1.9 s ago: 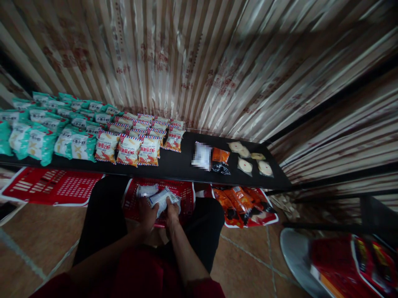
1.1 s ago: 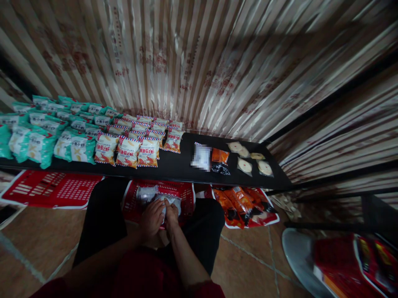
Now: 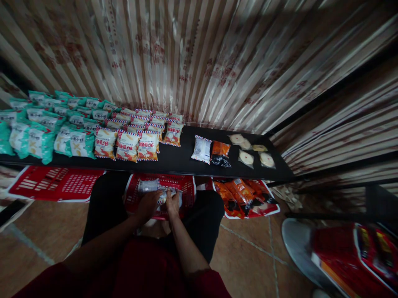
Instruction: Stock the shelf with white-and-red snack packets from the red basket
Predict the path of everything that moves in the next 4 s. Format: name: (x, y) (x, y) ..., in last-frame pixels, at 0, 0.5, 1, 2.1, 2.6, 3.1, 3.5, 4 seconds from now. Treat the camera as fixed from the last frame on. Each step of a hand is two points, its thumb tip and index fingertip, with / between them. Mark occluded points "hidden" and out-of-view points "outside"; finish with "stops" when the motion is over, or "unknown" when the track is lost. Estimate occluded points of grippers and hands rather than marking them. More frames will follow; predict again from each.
white-and-red snack packet: (162, 199) (159, 199) (160, 199) (165, 190) (169, 184) (171, 178) (169, 173) (176, 168)
left hand: (159, 203)/(164, 196) (160, 195)/(163, 191) (163, 190)/(160, 193) (163, 180)/(164, 179) (169, 180)/(169, 178) (169, 184)/(169, 180) (166, 176)/(166, 176) (170, 171)/(169, 167)
right hand: (169, 190)/(172, 189) (166, 190)/(161, 190) (161, 196)/(161, 191) (172, 183)/(169, 187) (177, 178)/(173, 182) (179, 175)/(173, 177) (175, 176)/(170, 175) (178, 174)/(176, 172)

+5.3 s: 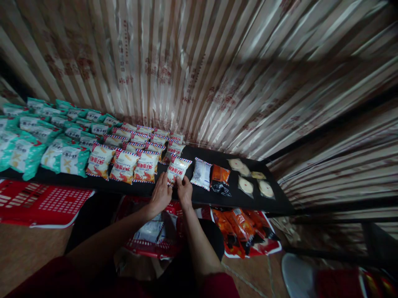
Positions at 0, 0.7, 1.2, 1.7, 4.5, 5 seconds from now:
white-and-red snack packet: (178, 170) (174, 160) stops
white-and-red snack packet: (150, 231) (150, 231) (150, 231) (150, 231) (149, 223) (151, 223)
right hand: (179, 177)/(177, 175) (175, 167)/(174, 166) (175, 166)/(178, 161) (175, 166)/(180, 159) (161, 219)/(160, 220) (164, 215)/(164, 220)

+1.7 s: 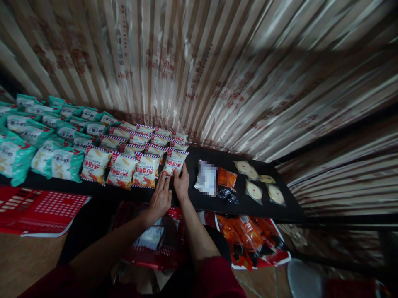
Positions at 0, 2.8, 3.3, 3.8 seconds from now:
right hand: (177, 170)/(182, 162) (162, 225)/(161, 226) (165, 223)/(165, 227) (167, 223)/(164, 226)

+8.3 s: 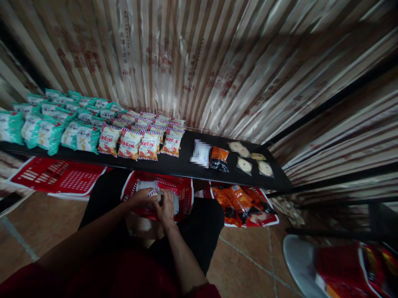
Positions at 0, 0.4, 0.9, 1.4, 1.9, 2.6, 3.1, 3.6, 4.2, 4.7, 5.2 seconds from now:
white-and-red snack packet: (155, 196) (154, 196) (160, 195) (159, 192) (162, 188) (173, 165) (176, 157) (175, 151) (173, 148) stops
left hand: (157, 197)/(154, 197) (157, 197)/(158, 195) (160, 189)/(159, 184) (162, 183)/(158, 183) (160, 174)/(162, 178) (169, 172)/(168, 168) (169, 164)/(168, 160) (166, 176)/(171, 163) (164, 174)/(169, 162) stops
right hand: (156, 199)/(159, 191) (155, 199)/(156, 189) (165, 193)/(163, 191) (165, 192)/(162, 189) (166, 189)/(165, 188) (175, 167)/(175, 166) (176, 161)/(179, 160) (175, 156)/(178, 155) (172, 154)/(181, 149) stops

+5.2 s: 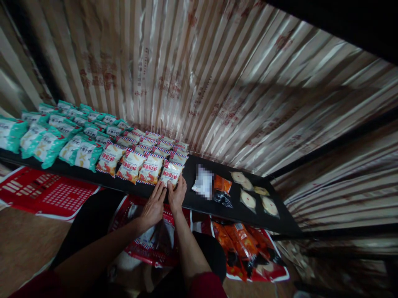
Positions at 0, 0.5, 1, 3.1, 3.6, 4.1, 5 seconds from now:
left hand: (159, 204)/(167, 189) (160, 204)/(166, 189) (160, 204)/(167, 190) (163, 192)/(170, 181) (162, 185)/(168, 174) (164, 185)/(168, 174) (164, 220)/(175, 211)

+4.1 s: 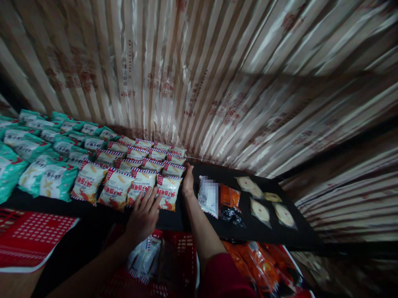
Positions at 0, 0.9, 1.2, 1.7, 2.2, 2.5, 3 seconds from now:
white snack packet with striped edges: (208, 196) (204, 194) (199, 205) (188, 240) (160, 261) (155, 262) (156, 258)
left hand: (159, 210)/(163, 195) (161, 259)/(174, 244) (150, 273)/(162, 255) (168, 253)/(169, 243) (164, 264)/(165, 254) (153, 262)/(154, 254) (150, 271)/(150, 262)
right hand: (191, 167)/(185, 162) (197, 207)/(203, 192) (193, 221)/(197, 203) (181, 266)/(186, 240) outside/(169, 262) (165, 289)/(175, 259) (173, 272)/(170, 263)

